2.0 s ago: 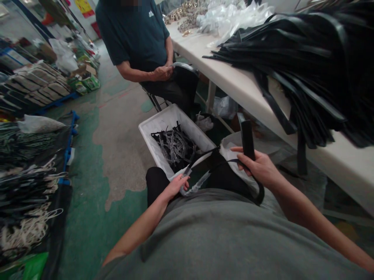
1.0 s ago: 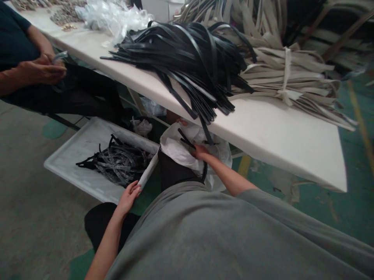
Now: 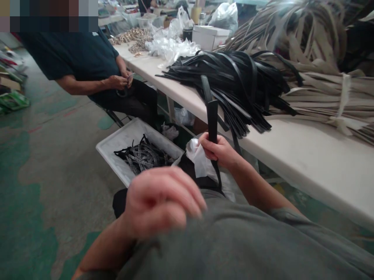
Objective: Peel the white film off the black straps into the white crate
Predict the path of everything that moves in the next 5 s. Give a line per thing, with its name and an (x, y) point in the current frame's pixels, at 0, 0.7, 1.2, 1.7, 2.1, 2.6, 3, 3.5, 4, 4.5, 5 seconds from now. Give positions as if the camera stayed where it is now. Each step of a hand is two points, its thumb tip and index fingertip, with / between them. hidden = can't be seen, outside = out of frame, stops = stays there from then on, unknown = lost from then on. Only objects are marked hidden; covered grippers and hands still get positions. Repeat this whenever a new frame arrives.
black strap: (213, 132) (163, 144) (158, 148) (159, 176) (160, 174) (160, 173) (160, 172) (162, 167) (158, 168) (161, 168) (168, 170)
translucent white film sleeve: (199, 156) (160, 171) (147, 169) (134, 165) (138, 163) (139, 163) (145, 165) (137, 159) (130, 166) (136, 167) (140, 171)
left hand: (161, 171)/(167, 164) (164, 180)/(166, 178) (149, 169)/(150, 172) (131, 161)/(135, 163) (139, 160)/(140, 163) (139, 160)/(140, 162) (150, 165)/(150, 166) (152, 167)/(153, 169) (148, 167)/(146, 171) (149, 168)/(147, 172) (145, 166)/(143, 170)
right hand: (200, 141)/(201, 148) (156, 156)/(158, 160) (158, 153)/(157, 160) (161, 182)/(166, 189) (162, 181)/(167, 188) (163, 180)/(167, 187) (159, 176)/(161, 180) (163, 174)/(161, 172) (163, 175)/(156, 166) (165, 176)/(159, 167) (172, 184)/(167, 176)

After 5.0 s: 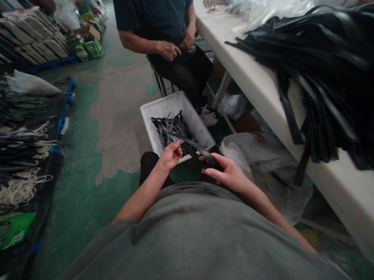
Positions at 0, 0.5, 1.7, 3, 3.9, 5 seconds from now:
black strap: (202, 155) (193, 140) (207, 124) (224, 166) hidden hidden
translucent white film sleeve: (174, 143) (185, 145) (185, 178) (183, 183) hidden hidden
black strap: hidden hidden hidden hidden (273, 176) (191, 161)
left hand: (180, 141)/(176, 144) (188, 146)/(185, 148) (186, 154)/(190, 153) (183, 155)/(182, 159) (197, 174)/(197, 170) (204, 150)/(204, 150)
right hand: (204, 171)/(200, 160) (199, 155)/(193, 153) (207, 124)/(199, 126) (240, 162)/(231, 160) (266, 180)/(270, 181) (202, 167)/(199, 167)

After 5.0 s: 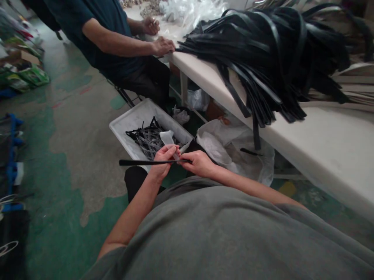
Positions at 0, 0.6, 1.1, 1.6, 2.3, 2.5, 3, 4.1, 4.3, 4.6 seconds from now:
black strap: (169, 162) (143, 123) (144, 112) (162, 103) (154, 96) (155, 95) (154, 105) (171, 102) (166, 107) (166, 137)
translucent white film sleeve: (169, 142) (160, 151) (161, 157) (163, 147) (157, 139) (160, 140) (161, 146) (163, 141) (162, 143) (151, 167)
left hand: (176, 148)/(177, 147) (162, 152)/(164, 151) (161, 154)/(159, 152) (172, 172)/(171, 168) (159, 147)/(156, 147) (165, 154)/(162, 151) (169, 162)/(170, 161) (168, 177)/(170, 179) (171, 180)/(171, 182) (157, 167)/(159, 166)
right hand: (180, 163)/(178, 164) (156, 136)/(161, 140) (156, 126)/(158, 130) (159, 114)/(162, 118) (154, 115)/(156, 120) (155, 115)/(157, 119) (153, 118)/(155, 123) (161, 105)/(164, 112) (160, 112)/(162, 119) (168, 137)/(167, 140)

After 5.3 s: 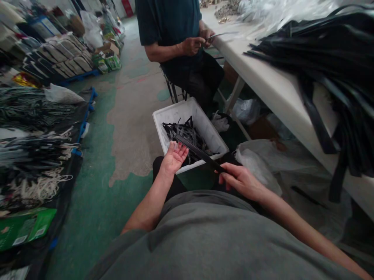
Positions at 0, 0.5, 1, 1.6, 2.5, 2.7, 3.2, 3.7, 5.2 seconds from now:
black strap: (207, 159) (200, 166) (207, 162) (206, 165) (211, 160) (211, 162) (212, 164) (211, 161) (210, 165)
translucent white film sleeve: (173, 145) (179, 148) (181, 147) (180, 147) (189, 153) (191, 154) (193, 153) (198, 158) (201, 159)
left hand: (172, 142)/(177, 143) (179, 145)/(183, 145) (178, 144)/(183, 144) (181, 144)/(185, 145) (200, 153)/(201, 156) (200, 156)/(199, 158) (204, 158)/(199, 162) (205, 162)/(200, 165) (205, 159)/(202, 162)
right hand: (220, 176)/(217, 179) (209, 176)/(206, 177) (214, 172)/(211, 171) (213, 174)/(212, 175) (216, 165)/(211, 154) (219, 169)/(213, 159) (215, 170)/(209, 157) (216, 173)/(208, 160) (221, 171)/(209, 171)

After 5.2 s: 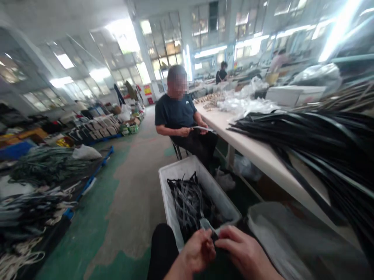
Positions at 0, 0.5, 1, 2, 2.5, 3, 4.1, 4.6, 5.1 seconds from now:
black strap: (214, 236) (221, 233) (208, 246) (216, 215) (242, 251) (205, 210) hidden hidden hidden
translucent white film sleeve: (206, 226) (214, 222) (197, 221) hidden hidden (189, 196) hidden hidden hidden
white woven sack: (301, 245) (301, 245) (301, 245) (301, 245) (301, 245) (301, 245) outside outside outside
left hand: (210, 228)/(208, 232) (202, 212)/(213, 214) (181, 180)/(183, 180) (224, 229)/(227, 223) unknown
right hand: (229, 246)/(215, 246) (230, 244)/(223, 247) outside (215, 206)/(206, 204) (277, 253)/(266, 244) outside/(238, 257) unknown

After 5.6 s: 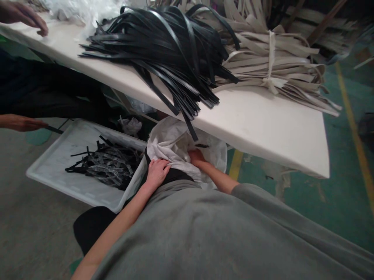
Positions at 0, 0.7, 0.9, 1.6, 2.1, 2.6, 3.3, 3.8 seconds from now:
translucent white film sleeve: hidden hidden (163, 157) (96, 176) (88, 200) (104, 202) (104, 196) (104, 191)
left hand: (170, 165)/(171, 164) (183, 172)/(181, 160) (173, 167)/(174, 168) (98, 213)/(101, 207) (57, 204)/(84, 183) (87, 192)/(88, 183) (108, 217)/(120, 215) unknown
right hand: (187, 157)/(189, 156) (194, 157)/(180, 145) (169, 157)/(155, 148) (83, 139)/(78, 137) (60, 201)/(32, 188) (94, 193)/(60, 196) (91, 199)/(104, 214) (85, 183)/(92, 185)

